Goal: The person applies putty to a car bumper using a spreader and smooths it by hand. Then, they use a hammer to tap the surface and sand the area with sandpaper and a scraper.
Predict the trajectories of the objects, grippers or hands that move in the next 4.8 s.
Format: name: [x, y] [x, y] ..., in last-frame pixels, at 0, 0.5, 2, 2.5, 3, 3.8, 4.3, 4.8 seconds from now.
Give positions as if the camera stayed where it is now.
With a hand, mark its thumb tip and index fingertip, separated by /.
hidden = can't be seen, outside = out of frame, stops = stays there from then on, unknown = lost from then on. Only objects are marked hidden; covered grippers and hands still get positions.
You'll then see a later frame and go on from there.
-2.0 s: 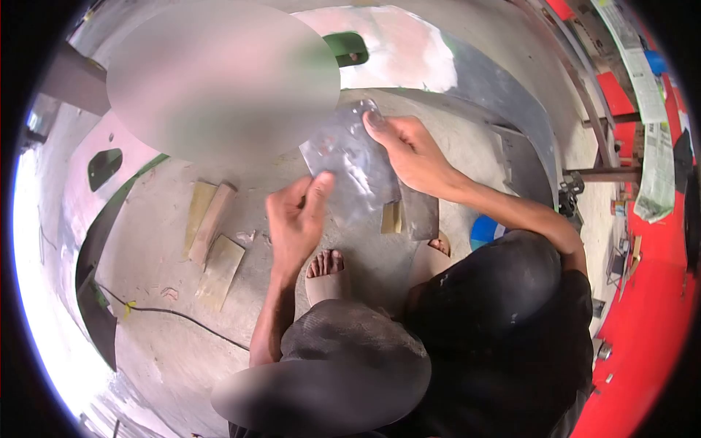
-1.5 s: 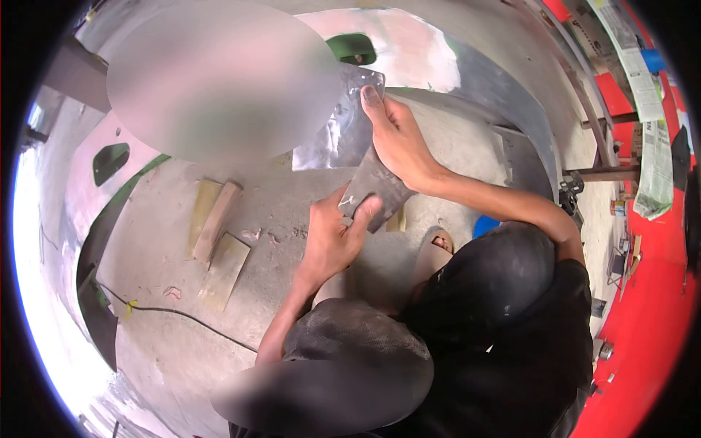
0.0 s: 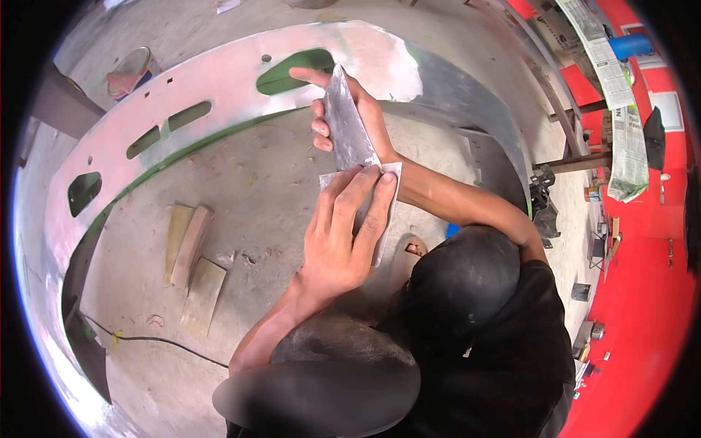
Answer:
dark mottled metal scraper: [348, 123] [350, 129] [337, 163] [360, 167] [360, 129] [316, 206] [318, 227] [315, 256]
light grey metal scraper: [361, 203] [366, 216] [299, 162] [335, 140] [360, 204] [239, 196] [234, 223] [219, 224]
left hand: [367, 212]/[389, 176] [361, 233]/[386, 191] [303, 177]/[303, 124] [338, 186]/[345, 134] [350, 234]/[372, 191] [232, 201]/[223, 183] [217, 209]/[215, 206] [205, 213]/[201, 211]
right hand: [340, 71]/[297, 75] [337, 69]/[294, 68] [324, 73]/[285, 66] [334, 63]/[283, 72] [365, 48]/[288, 78] [266, 166]/[269, 167] [260, 187]/[276, 193] [250, 232]/[281, 229]

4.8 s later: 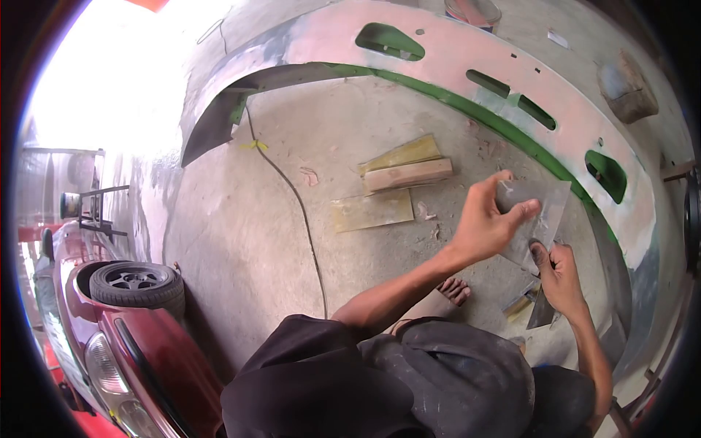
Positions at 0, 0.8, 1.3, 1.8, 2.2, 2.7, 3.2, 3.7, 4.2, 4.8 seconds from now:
dark mottled metal scraper: [543, 307] [559, 303] [578, 281] [581, 281] [582, 283] [577, 289] stops
light grey metal scraper: [531, 221] [514, 201] [558, 237] [568, 266] [571, 272] [554, 280] [542, 238] [553, 256] [531, 246] [406, 265]
left hand: [536, 206]/[524, 195] [499, 179]/[494, 171] [551, 234]/[545, 215] [562, 277]/[560, 238] [564, 278]/[565, 244] [552, 270]/[557, 253] [533, 221]/[533, 217] [548, 252]/[548, 233] [530, 251]/[542, 231] [421, 263]/[430, 259]
right hand: [534, 248]/[537, 265] [565, 230]/[550, 255] [616, 215]/[587, 250] [620, 216]/[595, 250] [618, 215]/[596, 250] [612, 220]/[588, 256] [605, 217]/[582, 256] [603, 217]/[586, 259] [614, 217]/[595, 252] [614, 215]/[597, 255]

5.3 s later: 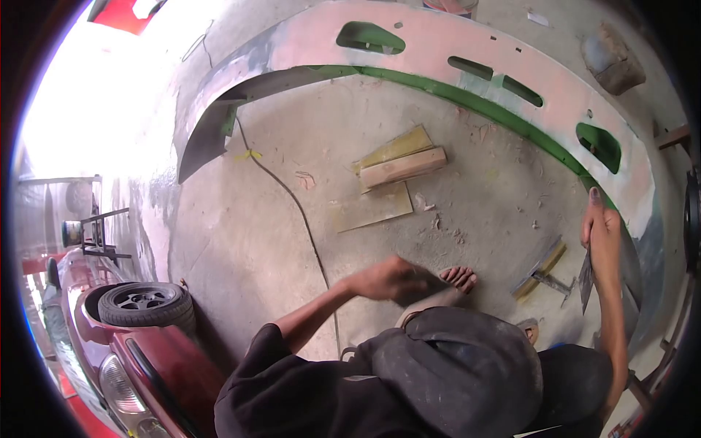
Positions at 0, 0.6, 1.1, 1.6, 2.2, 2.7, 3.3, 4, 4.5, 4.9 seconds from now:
dark mottled metal scraper: [586, 276] [594, 282] [604, 300] [604, 297] [604, 297] [606, 300] [606, 302] [609, 287] [619, 300] [616, 290]
light grey metal scraper: [418, 287] [249, 147] [229, 97] [232, 95] [241, 92] [265, 84] [312, 87] [401, 92] [356, 73] [494, 160]
left hand: [425, 287]/[436, 280] [258, 139]/[255, 135] [226, 93]/[222, 94] [228, 91]/[221, 94] [240, 87]/[234, 86] [262, 80]/[258, 74] [309, 83]/[309, 73] [404, 85]/[402, 80] [353, 67]/[348, 63] [494, 156]/[493, 152]
right hand: [597, 190]/[590, 238] [599, 198]/[591, 243] [618, 210]/[607, 251] [616, 205]/[606, 248] [617, 204]/[607, 248] [618, 206]/[610, 249] [621, 208]/[610, 251] [622, 201]/[608, 247] [636, 221]/[621, 264] [630, 210]/[617, 253]

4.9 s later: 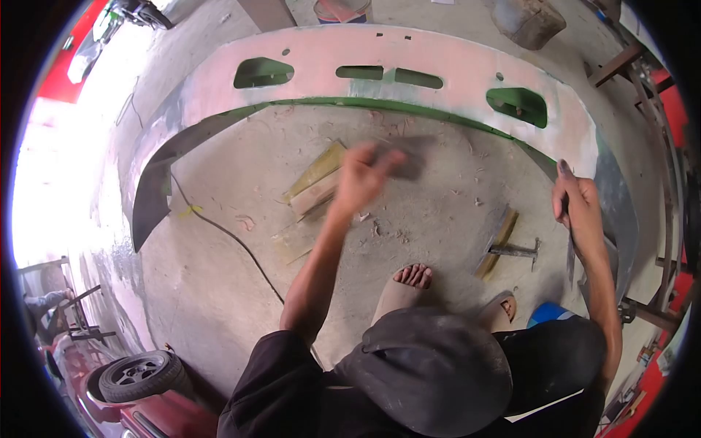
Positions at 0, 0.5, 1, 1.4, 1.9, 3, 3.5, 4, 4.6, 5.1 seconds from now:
dark mottled metal scraper: [571, 250] [578, 250] [583, 243] [591, 254] [608, 253] [629, 270] [637, 280] [620, 266] [583, 283] [595, 297]
light grey metal scraper: [400, 159] [340, 112] [287, 115] [355, 114] [386, 120] [486, 115] [480, 101] [551, 213] [493, 114] [584, 238]
left hand: [398, 155]/[397, 151] [325, 117]/[318, 108] [279, 119]/[278, 110] [348, 116]/[347, 112] [386, 124]/[381, 118] [491, 111]/[479, 98] [492, 91]/[484, 84] [554, 205]/[554, 188] [506, 106]/[495, 92] [588, 235]/[583, 222]
right hand: [564, 162]/[561, 212] [574, 161]/[573, 209] [579, 156]/[579, 204] [591, 173]/[588, 222] [628, 178]/[602, 219] [665, 207]/[638, 234] [675, 221]/[649, 245] [640, 205]/[617, 213] [589, 230]/[580, 238] [606, 243]/[588, 241]

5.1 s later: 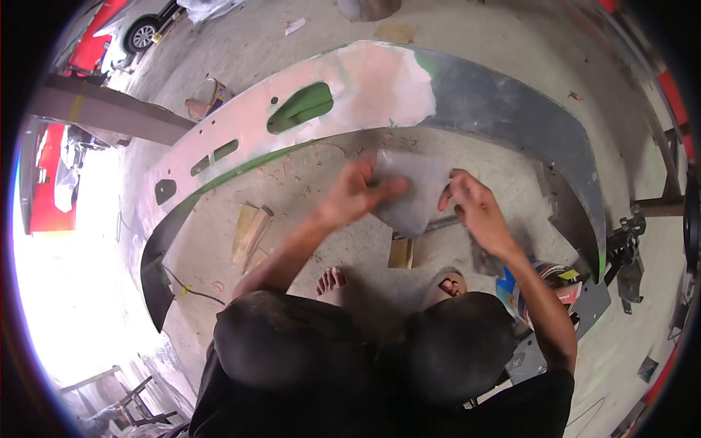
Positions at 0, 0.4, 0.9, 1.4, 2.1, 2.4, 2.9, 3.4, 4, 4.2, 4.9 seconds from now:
dark mottled metal scraper: [486, 252] [447, 266] [452, 265] [445, 226] [437, 223] [436, 198] [433, 190] [451, 238] [453, 228] [439, 204] [432, 231]
light grey metal scraper: [410, 192] [410, 208] [401, 198] [440, 210] [430, 215] [441, 204] [476, 204] [480, 193] [493, 205] [482, 226] [455, 223]
left hand: [404, 186]/[405, 173] [408, 197]/[403, 184] [406, 186]/[405, 168] [437, 198]/[418, 198] [420, 205]/[427, 188] [441, 219]/[435, 184] [418, 223]/[434, 193] [446, 222]/[449, 218] [446, 215]/[447, 210] [425, 189]/[425, 179] [426, 245]/[434, 237]
right hand: [458, 176]/[438, 187] [434, 203]/[441, 229] [434, 202]/[442, 222] [473, 161]/[444, 158] [441, 171]/[442, 165] [459, 171]/[444, 162] [491, 169]/[459, 146] [511, 165]/[464, 136] [526, 183]/[470, 138] [512, 181]/[464, 140] [480, 182]/[459, 196]

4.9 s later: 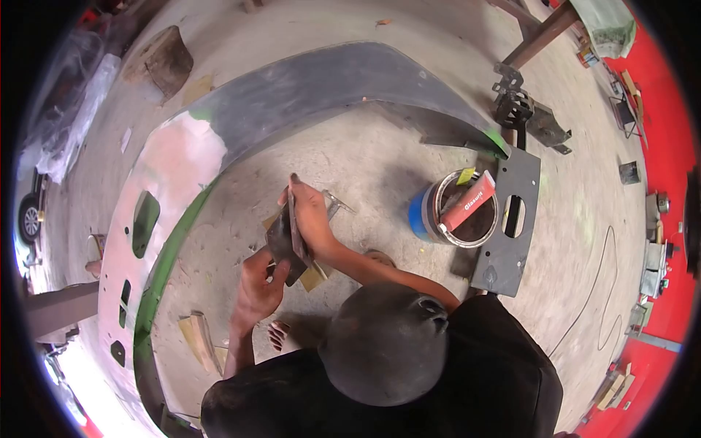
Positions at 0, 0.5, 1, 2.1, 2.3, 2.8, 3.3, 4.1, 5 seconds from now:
dark mottled metal scraper: [284, 250] [261, 248] [224, 249] [211, 269] [209, 271] [215, 258] [230, 246] [246, 251] [256, 249]
light grey metal scraper: [298, 228] [300, 237] [348, 192] [212, 246] [210, 249] [216, 234] [239, 221] [262, 229] [272, 227]
long yellow putty spreader: [307, 268] [307, 268] [307, 268] [292, 249] [278, 273] [378, 85] [363, 86] [366, 93] [354, 93]
left hand: [288, 265]/[290, 253] [236, 239]/[238, 231] [206, 240]/[201, 230] [187, 265]/[187, 259] [186, 269]/[187, 262] [192, 255]/[193, 249] [212, 240]/[213, 234] [229, 244]/[222, 233] [240, 240]/[237, 231]
right hand: [293, 177]/[285, 203] [290, 188]/[285, 207] [342, 157]/[325, 159] [279, 259]/[286, 245] [273, 278]/[274, 271] [392, 110]/[388, 88] [388, 104]/[365, 85] [390, 111]/[372, 95] [374, 116]/[361, 96]

